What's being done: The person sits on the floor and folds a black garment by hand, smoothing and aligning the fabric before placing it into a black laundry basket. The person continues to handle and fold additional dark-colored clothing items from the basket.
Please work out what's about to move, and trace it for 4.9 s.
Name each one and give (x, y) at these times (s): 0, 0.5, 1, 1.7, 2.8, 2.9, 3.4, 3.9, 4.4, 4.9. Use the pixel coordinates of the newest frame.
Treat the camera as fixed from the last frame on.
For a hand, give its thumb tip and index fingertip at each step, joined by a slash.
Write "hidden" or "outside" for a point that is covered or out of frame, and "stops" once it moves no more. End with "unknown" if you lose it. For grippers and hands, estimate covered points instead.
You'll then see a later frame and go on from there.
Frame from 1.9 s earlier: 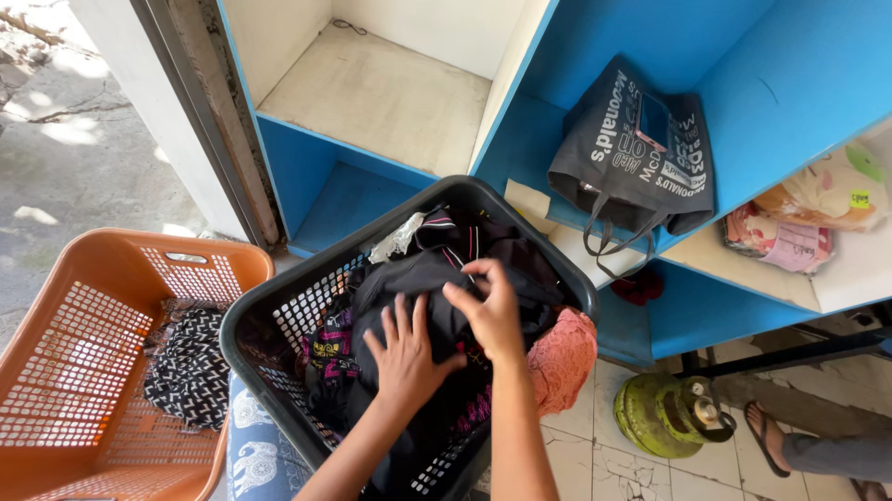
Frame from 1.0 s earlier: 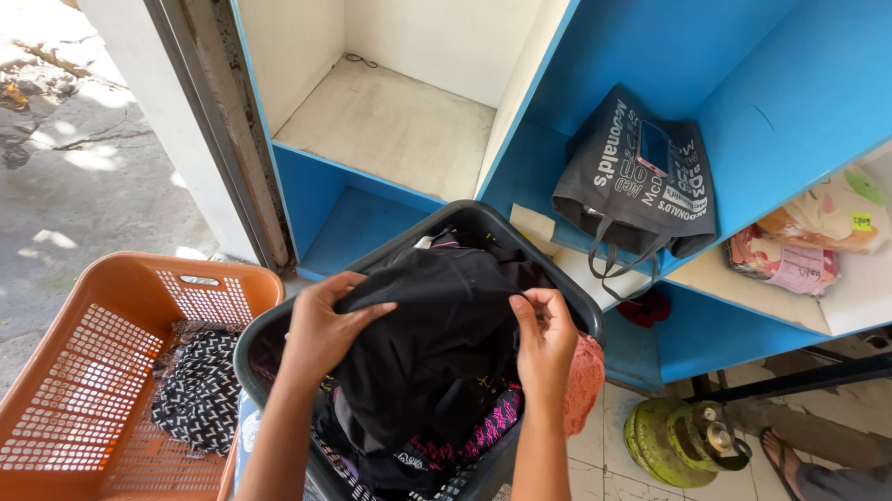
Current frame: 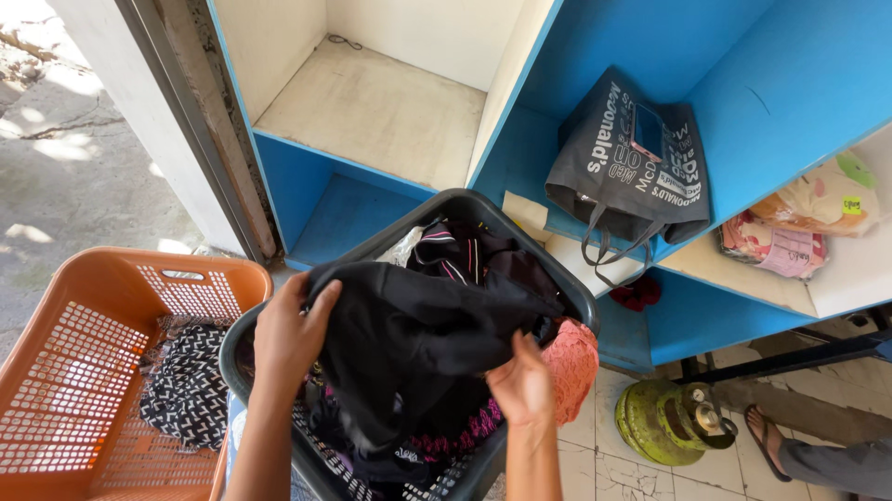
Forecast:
black garment: (407, 345) (432, 365) (395, 374) (481, 264) (425, 303) (425, 308) (433, 333) (448, 309) (425, 324) (412, 327)
left hand: (334, 290)/(312, 280) (371, 307)/(390, 294) (391, 316)/(396, 312) (404, 239)/(385, 190) (406, 314)/(409, 308) (413, 323)/(418, 318) (437, 373)/(429, 309) (430, 291)/(442, 229) (418, 323)/(436, 317) (442, 358)/(432, 342)
right hand: (511, 335)/(506, 316) (489, 324)/(527, 274) (411, 368)/(417, 338) (611, 239)/(605, 216) (432, 341)/(444, 317) (433, 350)/(449, 314) (473, 345)/(456, 338) (547, 341)/(555, 336) (469, 334)/(477, 342) (492, 340)/(492, 332)

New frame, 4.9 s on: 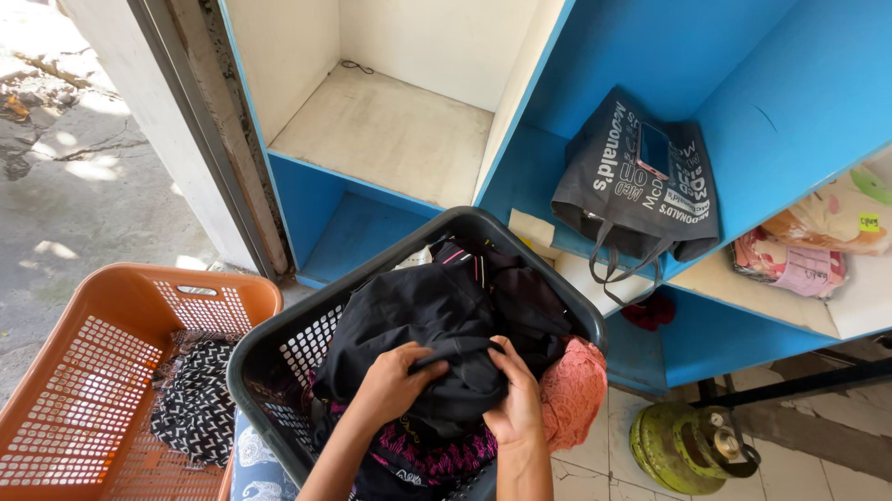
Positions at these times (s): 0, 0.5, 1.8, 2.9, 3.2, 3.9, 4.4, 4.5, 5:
black garment: (415, 337) (413, 336) (415, 294) (406, 305) (399, 316) (399, 318) (393, 320) (394, 322) (430, 297)
left hand: (444, 368)/(435, 352) (407, 334)/(430, 328) (442, 319)/(433, 309) (399, 318)/(428, 319) (433, 338)/(447, 327) (393, 317)/(430, 327) (446, 382)/(446, 329) (449, 399)/(439, 323) (387, 274)/(381, 247)
right hand: (494, 350)/(495, 343) (472, 325)/(491, 315) (496, 306)/(494, 307) (489, 294)/(491, 320) (504, 326)/(517, 325) (478, 304)/(475, 315) (465, 346)/(473, 336) (473, 338)/(478, 337) (717, 297)/(720, 304)

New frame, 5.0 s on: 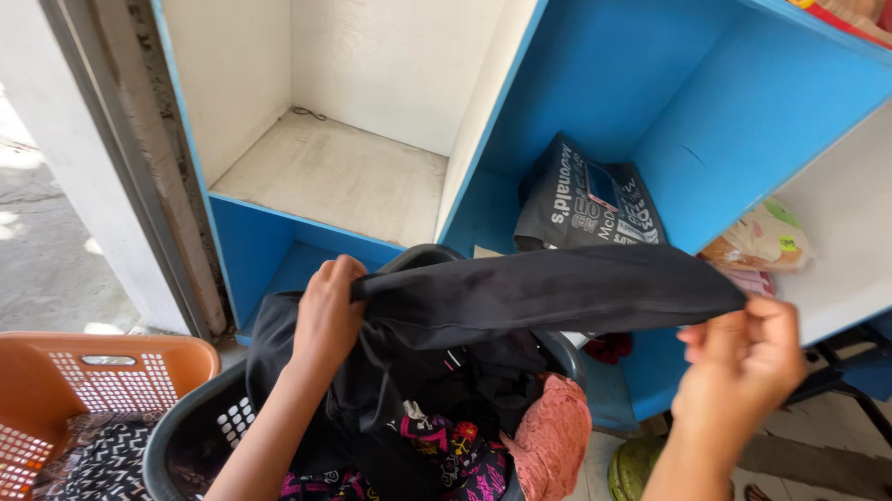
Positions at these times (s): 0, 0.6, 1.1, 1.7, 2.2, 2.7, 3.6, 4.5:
black garment: (418, 327) (390, 358) (384, 361) (384, 370) (377, 374) (444, 354) (378, 364) (383, 372)
left hand: (366, 305)/(358, 275) (434, 376)/(415, 409) (424, 374)/(415, 366) (406, 356)/(431, 359) (461, 462)/(457, 383) (375, 326)/(362, 279) (368, 347)/(393, 347) (420, 420)/(425, 340)
right hand: (727, 307)/(732, 314) (457, 389)/(461, 401) (482, 379)/(463, 366) (463, 364)/(477, 356) (491, 414)/(481, 401) (730, 323)/(729, 299) (443, 354)/(445, 340) (456, 398)/(471, 371)

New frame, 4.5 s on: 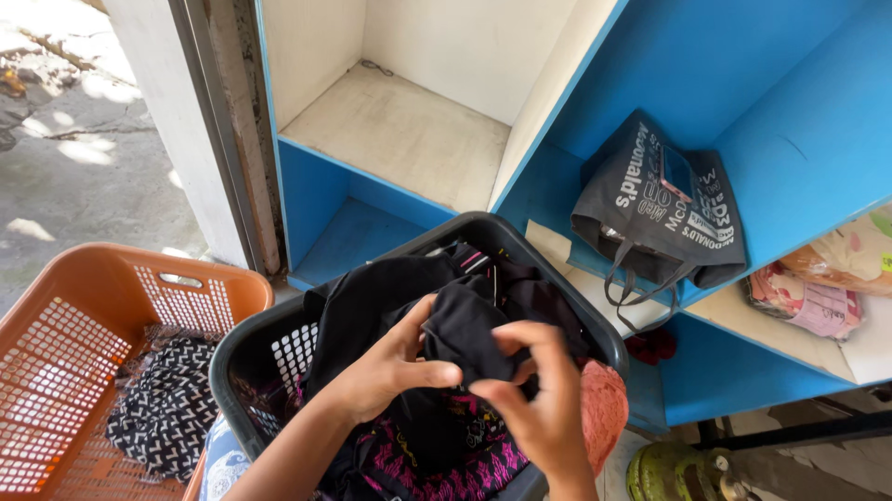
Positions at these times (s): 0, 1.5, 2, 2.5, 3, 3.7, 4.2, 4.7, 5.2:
black garment: (418, 327) (467, 246) (443, 338) (443, 345) (462, 356) (522, 389) (485, 371) (475, 371) (506, 366)
left hand: (453, 378)/(461, 303) (413, 259)/(417, 238) (393, 344)/(385, 332) (371, 347)/(370, 314) (471, 311)/(494, 272) (503, 383)/(472, 302) (454, 278)/(489, 294) (430, 260)/(398, 259) (427, 309)/(434, 318)
right hand: (491, 361)/(507, 337) (579, 221)/(593, 202) (489, 427)/(484, 394) (501, 311)/(509, 306) (478, 366)/(519, 296) (560, 299)/(551, 312) (566, 253)/(608, 221) (592, 326)/(574, 311) (629, 289)/(617, 298)

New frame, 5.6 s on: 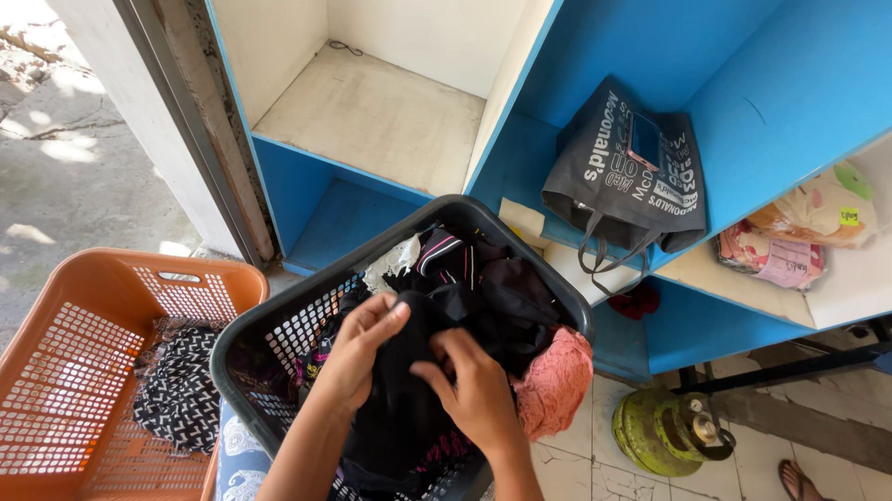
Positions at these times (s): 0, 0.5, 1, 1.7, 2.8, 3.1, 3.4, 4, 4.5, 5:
black garment: (400, 383) (401, 358) (435, 340) (433, 374) (491, 305) (451, 337) (436, 332) (475, 338) (492, 294) (460, 286)
left hand: (406, 305)/(407, 313) (401, 326)/(409, 345) (426, 348)/(418, 308) (428, 357)/(417, 357) (416, 287)/(432, 288) (425, 312)/(434, 317) (393, 290)/(413, 287) (461, 378)/(446, 300) (415, 272)/(425, 212) (430, 319)/(444, 336)
right hand: (417, 360)/(435, 343) (405, 378)/(423, 337) (437, 301)/(441, 296) (442, 324)/(459, 325) (547, 258)/(535, 247) (474, 266)/(493, 265) (447, 342)/(452, 336) (525, 291)/(519, 280) (541, 318)/(574, 331) (456, 329)/(468, 332)

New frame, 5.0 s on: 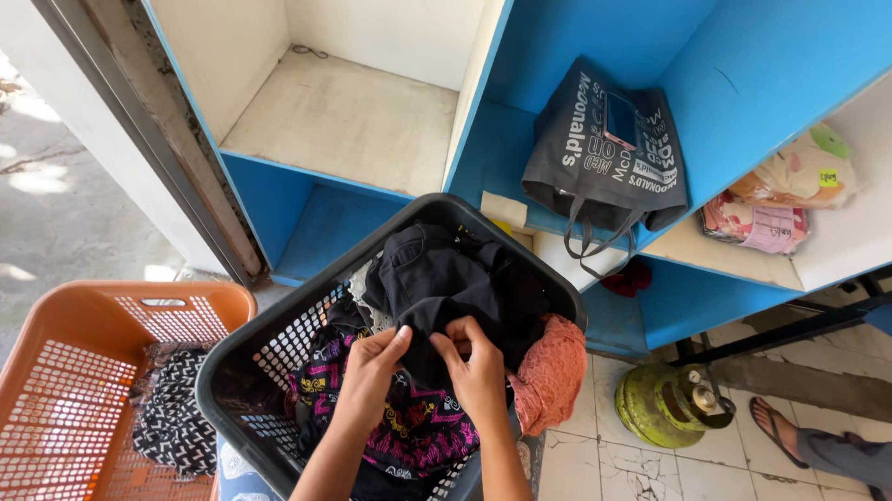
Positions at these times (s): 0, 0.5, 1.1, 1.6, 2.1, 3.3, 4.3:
black garment: (435, 292) (444, 306) (425, 306) (429, 315) (420, 316) (412, 304) (415, 312)
left hand: (406, 329)/(424, 344) (378, 322)/(400, 325) (375, 318)/(397, 304) (391, 335)/(417, 338) (387, 333)/(407, 323) (430, 343)/(414, 347) (384, 322)/(415, 328)
right hand: (435, 336)/(448, 337) (518, 323)/(508, 320) (449, 353)/(457, 335) (474, 329)/(460, 327) (464, 348)/(480, 335) (456, 348)/(461, 330) (465, 326)/(460, 323)

